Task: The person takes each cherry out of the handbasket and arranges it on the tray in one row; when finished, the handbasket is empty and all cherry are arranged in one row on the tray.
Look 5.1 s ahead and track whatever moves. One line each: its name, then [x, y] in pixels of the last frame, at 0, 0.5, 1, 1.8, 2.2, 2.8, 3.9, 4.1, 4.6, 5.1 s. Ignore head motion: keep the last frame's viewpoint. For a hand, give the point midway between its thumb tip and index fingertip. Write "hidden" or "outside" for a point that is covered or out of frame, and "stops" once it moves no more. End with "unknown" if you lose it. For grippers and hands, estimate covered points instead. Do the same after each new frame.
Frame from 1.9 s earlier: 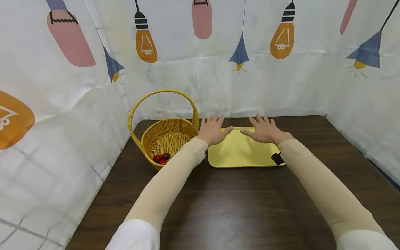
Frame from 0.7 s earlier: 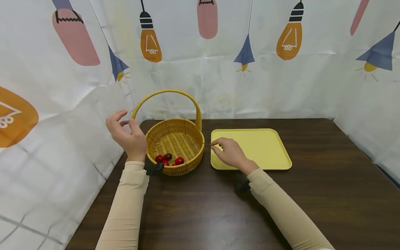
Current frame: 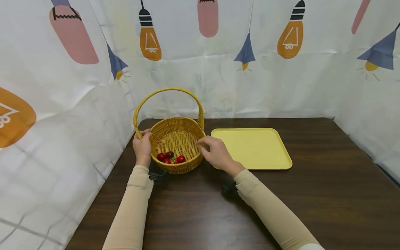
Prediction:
red cherry: [181, 159] [181, 159] [181, 159] [181, 158] [180, 156] [186, 144] [219, 134] [220, 136] [218, 145] [217, 147]
right hand: [191, 147] [179, 151] [171, 158] [173, 161] [170, 158] [177, 147] [212, 135] [213, 137] [212, 147] [210, 149]

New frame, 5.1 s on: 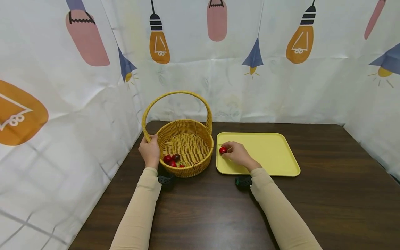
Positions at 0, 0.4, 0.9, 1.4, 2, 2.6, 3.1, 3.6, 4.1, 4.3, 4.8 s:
red cherry: hidden hidden hidden hidden hidden hidden [192, 151] [201, 144] [222, 140] [229, 138] [235, 146]
right hand: [216, 153] [218, 149] [202, 146] [183, 157] [185, 164] [182, 164] [180, 157] [192, 147] [214, 142] [221, 140] [229, 146]

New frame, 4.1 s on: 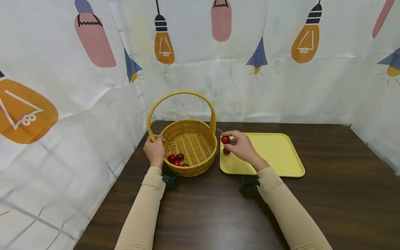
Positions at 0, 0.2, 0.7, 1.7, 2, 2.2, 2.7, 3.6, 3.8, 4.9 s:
red cherry: [226, 140] [233, 138] [239, 145] [237, 150] stops
right hand: [218, 141] [225, 139] [233, 146] [231, 152] [231, 153] [231, 153] [233, 144] [202, 146] [193, 150] [177, 168]

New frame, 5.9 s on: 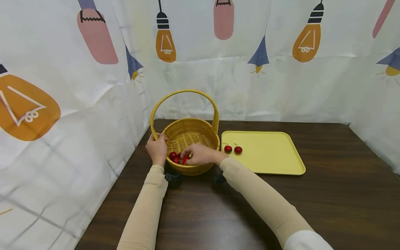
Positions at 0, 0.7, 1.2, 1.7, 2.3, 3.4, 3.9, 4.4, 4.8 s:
red cherry: [186, 160] [201, 148] [217, 142] [236, 138] [248, 141] [248, 149] stops
right hand: [177, 162] [191, 150] [208, 144] [228, 138] [241, 142] [241, 152] [242, 145] [217, 145] [190, 154]

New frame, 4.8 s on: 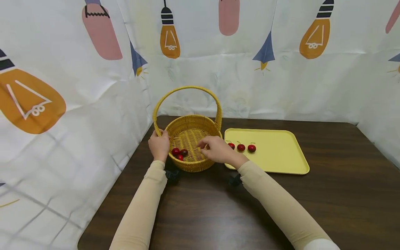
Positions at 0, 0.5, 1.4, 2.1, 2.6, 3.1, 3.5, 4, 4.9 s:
dark red cherry: [184, 152] [184, 152] [191, 152] [220, 134] [244, 134] [259, 138] [264, 145] [263, 148] [262, 148]
right hand: [192, 150] [177, 154] [183, 153] [213, 137] [236, 136] [251, 139] [257, 147] [256, 150] [259, 144]

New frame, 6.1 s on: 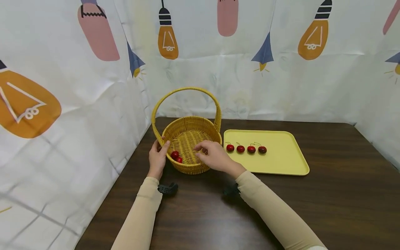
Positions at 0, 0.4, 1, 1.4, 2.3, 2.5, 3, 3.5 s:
red cherry: [179, 160] [179, 160] [180, 160] [183, 157] [222, 140] [232, 140] [250, 144] [262, 143]
right hand: [188, 154] [180, 158] [173, 163] [173, 162] [211, 142] [222, 142] [242, 144] [255, 143]

